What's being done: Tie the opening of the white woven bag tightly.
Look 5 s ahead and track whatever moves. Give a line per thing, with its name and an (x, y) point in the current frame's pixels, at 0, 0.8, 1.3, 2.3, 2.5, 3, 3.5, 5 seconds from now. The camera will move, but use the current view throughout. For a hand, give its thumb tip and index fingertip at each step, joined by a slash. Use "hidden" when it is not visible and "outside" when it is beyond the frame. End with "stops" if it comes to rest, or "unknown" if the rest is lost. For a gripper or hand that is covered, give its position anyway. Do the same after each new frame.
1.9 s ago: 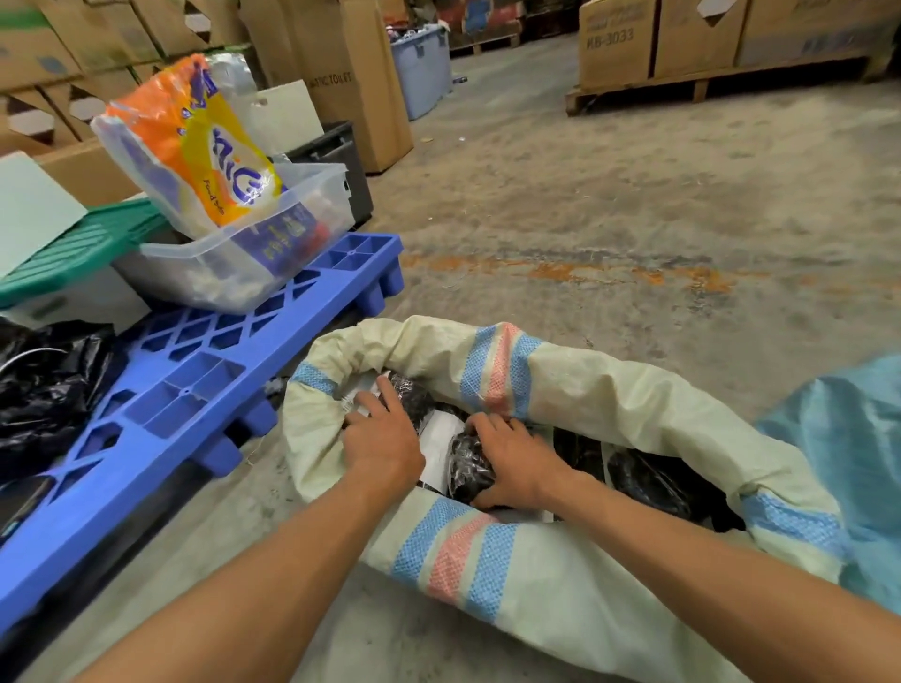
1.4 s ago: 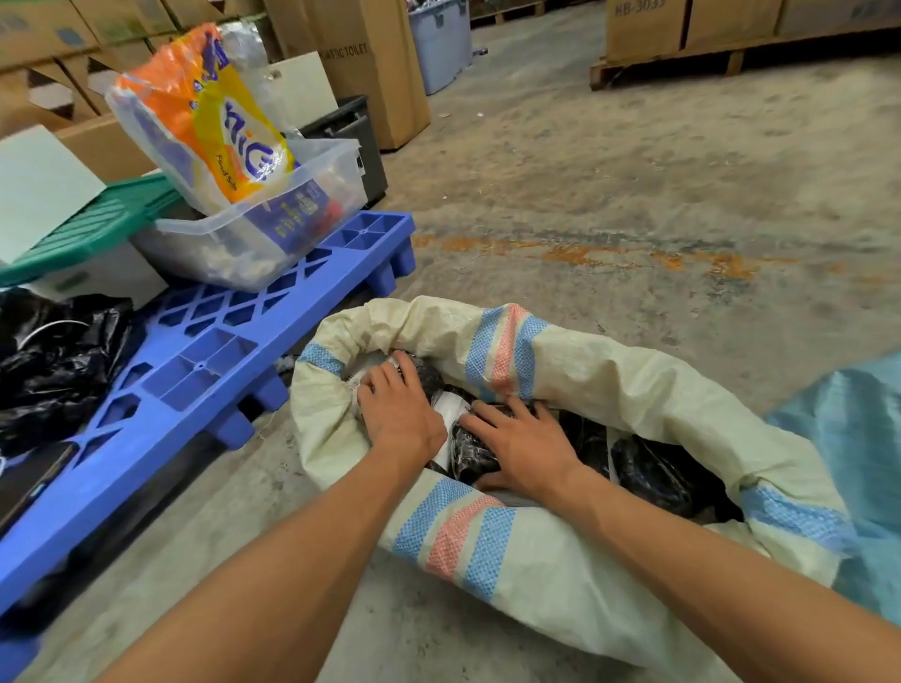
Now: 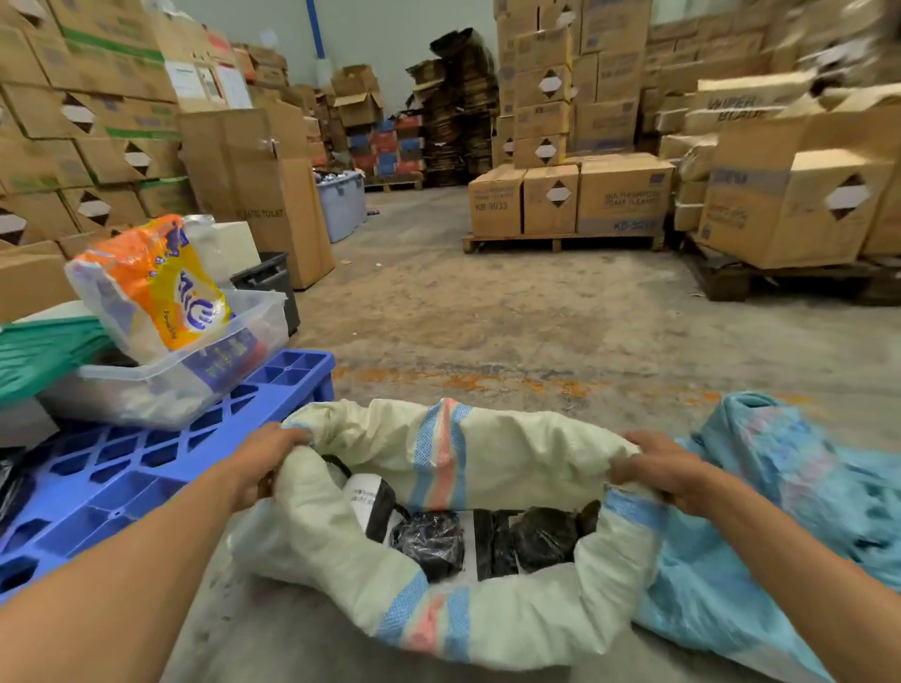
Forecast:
white woven bag with blue and red stripes: (450, 563) (442, 483) (436, 443) (689, 615) (723, 652) (705, 576) (742, 495) outside
left hand: (317, 437)/(307, 437) (308, 353)/(305, 345) (283, 279)/(265, 294) (443, 314)/(455, 308) (486, 340)/(480, 362) (390, 296)/(387, 276) (463, 180)/(462, 170) outside
right hand: (609, 484)/(606, 465) (628, 363)/(627, 345) (606, 265)/(629, 270) outside outside outside outside unknown

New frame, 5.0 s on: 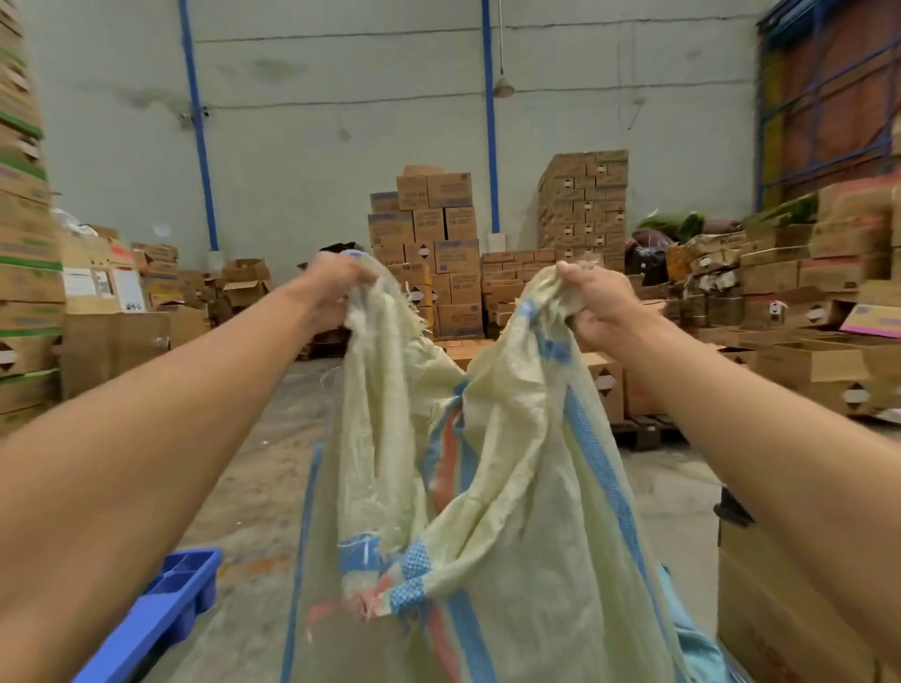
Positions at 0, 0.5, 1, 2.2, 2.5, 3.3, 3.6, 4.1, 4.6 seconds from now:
white woven bag with blue and red stripes: (472, 514) (489, 520) (505, 555) (495, 492) (489, 483) (460, 496) (465, 489) (488, 475) (499, 471)
left hand: (379, 286)/(384, 278) (449, 284)/(492, 287) (473, 514)/(458, 501) (527, 323)/(473, 267) (516, 294)/(483, 275) (455, 253)/(412, 266) (455, 273)/(431, 277) (486, 267)/(491, 274) (505, 209)/(502, 234)
right hand: (548, 273)/(549, 270) (474, 289)/(496, 286) (533, 325)/(544, 301) (483, 232)/(469, 239) (475, 226)/(478, 196) (485, 357)/(505, 315) (530, 303)/(519, 314) (492, 207)/(475, 217) (453, 349)/(491, 304)

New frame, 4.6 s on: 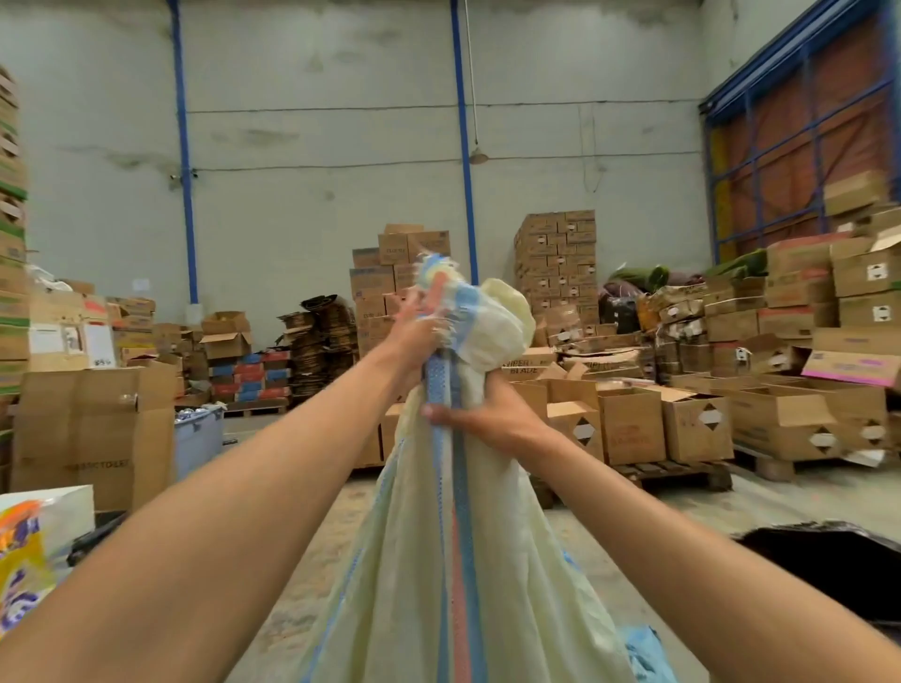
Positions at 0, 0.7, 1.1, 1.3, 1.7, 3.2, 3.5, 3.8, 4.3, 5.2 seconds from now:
white woven bag with blue and red stripes: (465, 535) (468, 530) (460, 514) (459, 512) (442, 523) (449, 674) outside outside outside outside
left hand: (464, 279)/(464, 300) (441, 417)/(458, 437) (402, 336)/(416, 328) (428, 324)/(448, 334) (401, 305)/(434, 312) (457, 496)/(467, 488) (448, 505)/(423, 544) outside (487, 672)/(493, 659) outside
right hand: (416, 411)/(455, 364) (494, 385)/(484, 377) (495, 387)/(495, 391) (472, 384)/(463, 375) (445, 333)/(469, 328) (419, 636)/(429, 595) (448, 603)/(449, 606) (449, 620)/(440, 623) (450, 560)/(440, 577) outside

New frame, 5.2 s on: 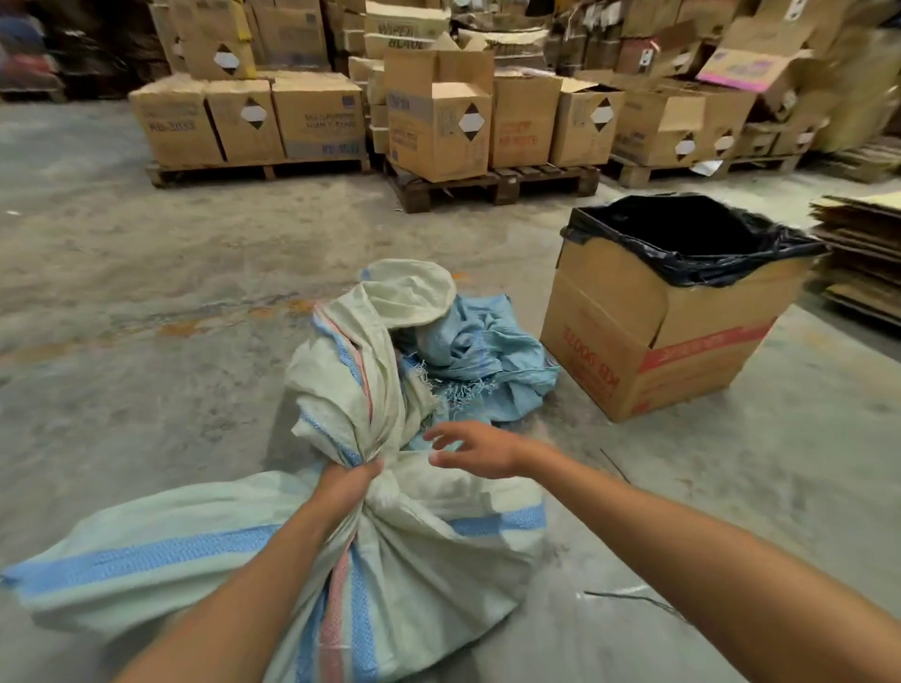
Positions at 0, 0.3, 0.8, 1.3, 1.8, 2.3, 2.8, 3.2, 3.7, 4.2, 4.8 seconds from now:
white woven bag with blue and red stripes: (366, 528) (375, 544) (385, 547) (385, 548) (392, 548) (393, 543) (370, 554) (360, 546) (351, 553) (353, 546) (351, 544)
thin dark plastic strap: (641, 599) (641, 599) (763, 665) outside (622, 565) (681, 631) (642, 657) (589, 595) (527, 521) (541, 516) (524, 512)
left hand: (383, 461)/(361, 442) (436, 498)/(394, 463) (426, 493)/(370, 450) (426, 491)/(374, 454) (426, 489)/(375, 452) (423, 486)/(375, 456) (399, 475)/(410, 488) (391, 482)/(405, 479) (378, 455)/(361, 437) (370, 455)/(359, 437) (368, 448)/(326, 439)
right hand: (430, 457)/(426, 438) (472, 471)/(466, 457) (595, 582)/(582, 563) (599, 588)/(596, 588) (608, 552)/(609, 554) (586, 511)/(578, 503) (493, 444)/(490, 440) (406, 455)/(415, 443) (384, 462)/(379, 437) (388, 462)/(390, 469) (397, 455)/(392, 467)

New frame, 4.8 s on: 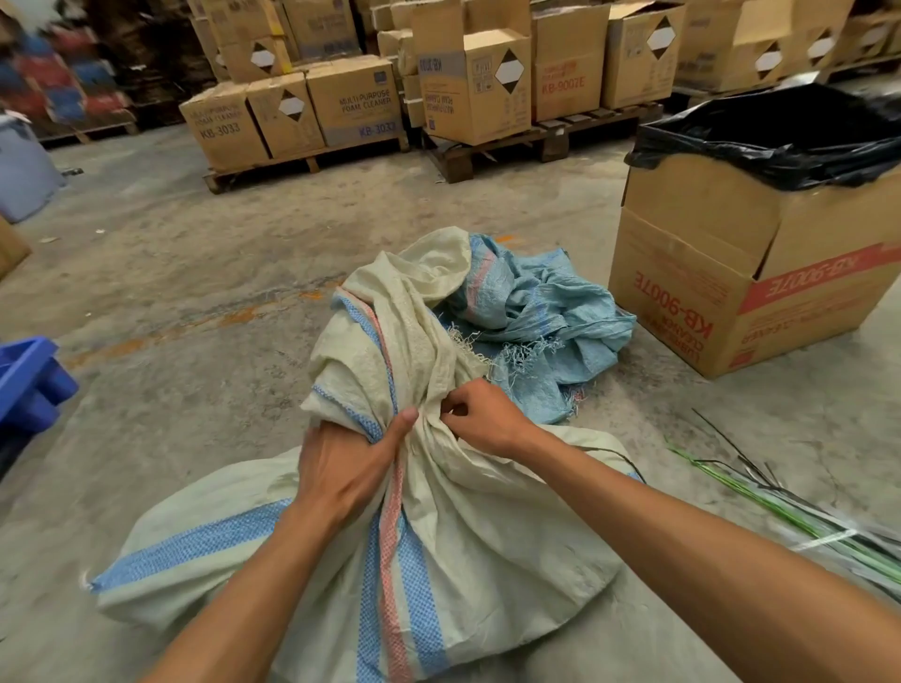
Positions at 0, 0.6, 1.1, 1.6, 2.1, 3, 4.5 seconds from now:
white woven bag with blue and red stripes: (401, 514) (383, 518) stops
thin dark plastic strap: (617, 455) (293, 426) (458, 400) (371, 320) (338, 363) (385, 348) (380, 375)
left hand: (412, 406)/(370, 403) (296, 402)/(253, 441) (339, 333)/(340, 383) (355, 347)/(361, 330) (336, 289)/(340, 283) (360, 364)/(368, 352) (388, 397)/(365, 378)
right hand: (449, 417)/(444, 429) (480, 392)/(499, 417) (463, 370)/(458, 396) (435, 385)/(435, 354) (385, 368)/(378, 370) (385, 341)/(381, 353) (391, 362)/(387, 386)

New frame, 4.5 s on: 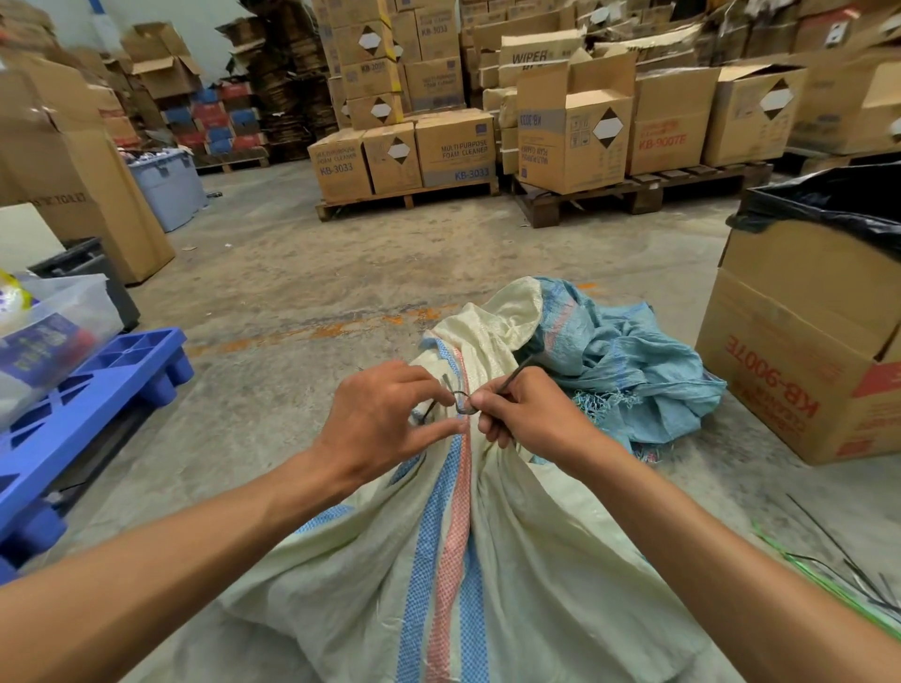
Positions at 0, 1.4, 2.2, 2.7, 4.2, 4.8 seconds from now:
thin dark plastic strap: (463, 403) (463, 431) (454, 462) (461, 471) (476, 447) (477, 461)
left hand: (471, 425)/(450, 404) (384, 383)/(379, 394) (453, 456)/(441, 449) (451, 414)/(444, 463) (465, 418)/(472, 433) (476, 427)/(488, 428)
right hand: (474, 393)/(467, 414) (560, 386)/(536, 400) (481, 412)/(464, 468) (482, 464)/(482, 463) (502, 432)/(508, 445) (494, 457)/(485, 455)

